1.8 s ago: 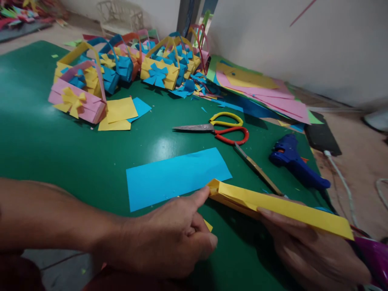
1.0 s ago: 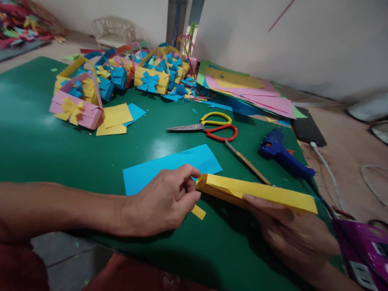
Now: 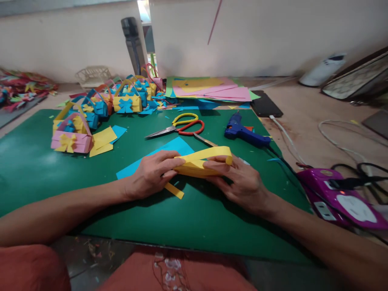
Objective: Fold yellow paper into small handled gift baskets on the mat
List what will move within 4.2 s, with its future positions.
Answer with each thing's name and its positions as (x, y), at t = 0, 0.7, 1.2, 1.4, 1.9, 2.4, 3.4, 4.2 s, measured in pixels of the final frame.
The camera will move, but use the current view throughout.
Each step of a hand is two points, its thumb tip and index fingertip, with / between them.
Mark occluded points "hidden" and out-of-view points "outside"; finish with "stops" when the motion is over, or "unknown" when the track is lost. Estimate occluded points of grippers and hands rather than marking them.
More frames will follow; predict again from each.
yellow paper basket with handle: (199, 164) (196, 166) (195, 164) (196, 165) (199, 166) (189, 176) (203, 181) (203, 180)
left hand: (175, 168)/(184, 162) (187, 163)/(190, 156) (182, 158)/(187, 154) (185, 162)/(186, 165) (193, 167)/(187, 174) (204, 182)/(208, 179) (205, 207)/(211, 171) (205, 203)/(213, 167)
right hand: (210, 173)/(202, 166) (212, 174)/(199, 168) (212, 174)/(200, 166) (212, 174)/(201, 168) (218, 171)/(202, 166) (213, 176)/(194, 172) (227, 190)/(226, 168) (228, 196)/(220, 178)

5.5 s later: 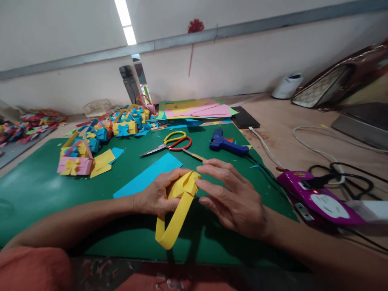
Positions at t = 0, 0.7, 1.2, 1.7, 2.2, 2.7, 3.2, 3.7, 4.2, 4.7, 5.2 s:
yellow paper basket with handle: (183, 188) (184, 191) (183, 189) (186, 214) (186, 213) (184, 209) (182, 209) (184, 175) (182, 174) (186, 174) (188, 175)
left hand: (190, 207)/(193, 176) (192, 211)/(196, 180) (193, 215)/(194, 176) (178, 260)/(190, 220) (182, 258)/(193, 219) (184, 244)/(195, 213) (187, 228)/(194, 215) (188, 185)/(189, 156) (184, 174)/(182, 158) (182, 168)/(186, 159) (187, 173)/(188, 157)
right hand: (202, 198)/(196, 186) (199, 198)/(195, 190) (199, 190)/(198, 174) (193, 229)/(182, 202) (190, 229)/(188, 205) (197, 219)/(182, 198) (194, 210)/(186, 198) (205, 182)/(206, 183) (196, 182)/(194, 187) (195, 181)/(198, 181) (197, 179)/(201, 184)

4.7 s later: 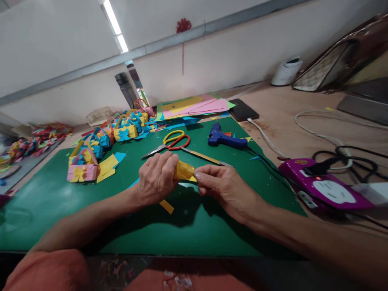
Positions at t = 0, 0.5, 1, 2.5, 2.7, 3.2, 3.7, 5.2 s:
yellow paper basket with handle: (182, 171) (185, 172) (183, 168) (184, 177) (185, 182) (185, 178) (175, 179) (175, 181)
left hand: (179, 166)/(180, 157) (185, 170)/(182, 154) (183, 171)/(180, 150) (187, 186)/(187, 159) (183, 182)/(184, 165) (180, 183)/(180, 173) (170, 182)/(170, 173) (173, 189)/(168, 186)
right hand: (191, 177)/(195, 177) (192, 174)/(198, 180) (194, 174)/(201, 183) (198, 177)/(185, 167) (199, 175)/(187, 169) (202, 175)/(191, 171) (188, 178)/(177, 171) (185, 182)/(184, 182)

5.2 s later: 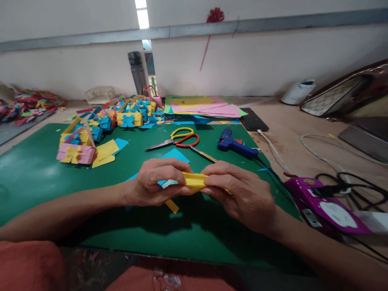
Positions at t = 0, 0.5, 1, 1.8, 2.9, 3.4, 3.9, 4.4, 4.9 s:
yellow paper basket with handle: (194, 183) (194, 179) (193, 182) (197, 181) (196, 167) (196, 170) (202, 162) stops
left hand: (190, 191)/(185, 187) (192, 191)/(198, 169) (192, 193)/(202, 173) (188, 188)/(196, 176) (198, 181)/(194, 166) (193, 179)/(198, 158) (171, 160)/(166, 167) (180, 166)/(170, 173) (181, 163)/(172, 167)
right hand: (204, 186)/(204, 185) (205, 185)/(206, 184) (194, 195)/(186, 187) (223, 181)/(208, 179) (211, 168)/(209, 158) (204, 168)/(206, 176) (222, 152)/(224, 161) (220, 156)/(223, 166) (221, 158)/(223, 167)

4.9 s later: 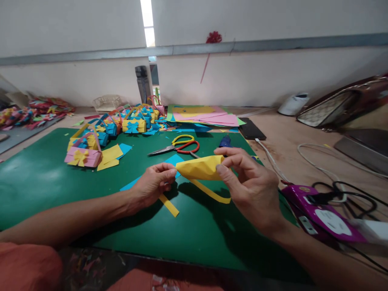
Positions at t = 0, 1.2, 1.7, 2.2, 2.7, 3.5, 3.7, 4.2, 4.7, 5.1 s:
yellow paper basket with handle: (200, 169) (204, 171) (205, 176) (204, 181) (196, 183) (180, 162) (182, 163) (186, 164) stops
left hand: (181, 168)/(173, 172) (178, 162)/(173, 165) (198, 184)/(198, 166) (197, 188)/(202, 185) (192, 184)/(191, 183) (167, 172)/(159, 170) (168, 175)/(160, 173) (170, 177)/(162, 175) (170, 172)/(161, 175) (170, 173)/(160, 172)
right hand: (218, 164)/(220, 172) (222, 164)/(225, 173) (217, 166)/(219, 175) (212, 174)/(210, 185) (200, 172)/(192, 182) (207, 170)/(210, 177) (202, 173)/(205, 175) (201, 172)/(208, 176) (203, 176)/(207, 180) (205, 177)/(209, 182)

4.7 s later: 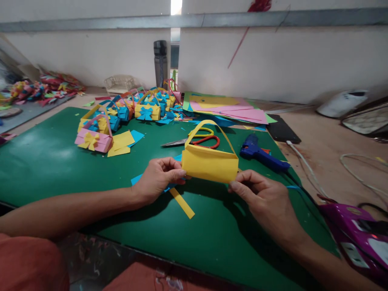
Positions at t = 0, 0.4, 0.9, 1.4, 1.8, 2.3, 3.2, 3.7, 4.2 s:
yellow paper basket with handle: (210, 164) (212, 163) (203, 169) (196, 175) (203, 185) (204, 189) (199, 178) (227, 172) (230, 175)
left hand: (190, 171)/(179, 172) (190, 171)/(178, 169) (196, 171)/(198, 166) (189, 152)/(198, 161) (195, 158)/(203, 167) (198, 162)/(204, 170) (192, 158)/(196, 164) (211, 155)/(220, 164) (220, 185)/(218, 179)
right hand: (229, 180)/(234, 186) (231, 181)/(236, 188) (235, 186)/(236, 196) (233, 202)/(232, 206) (227, 200)/(229, 197) (225, 206)/(225, 201) (228, 205)/(234, 190) (231, 188)/(241, 167) (230, 183)/(233, 171)

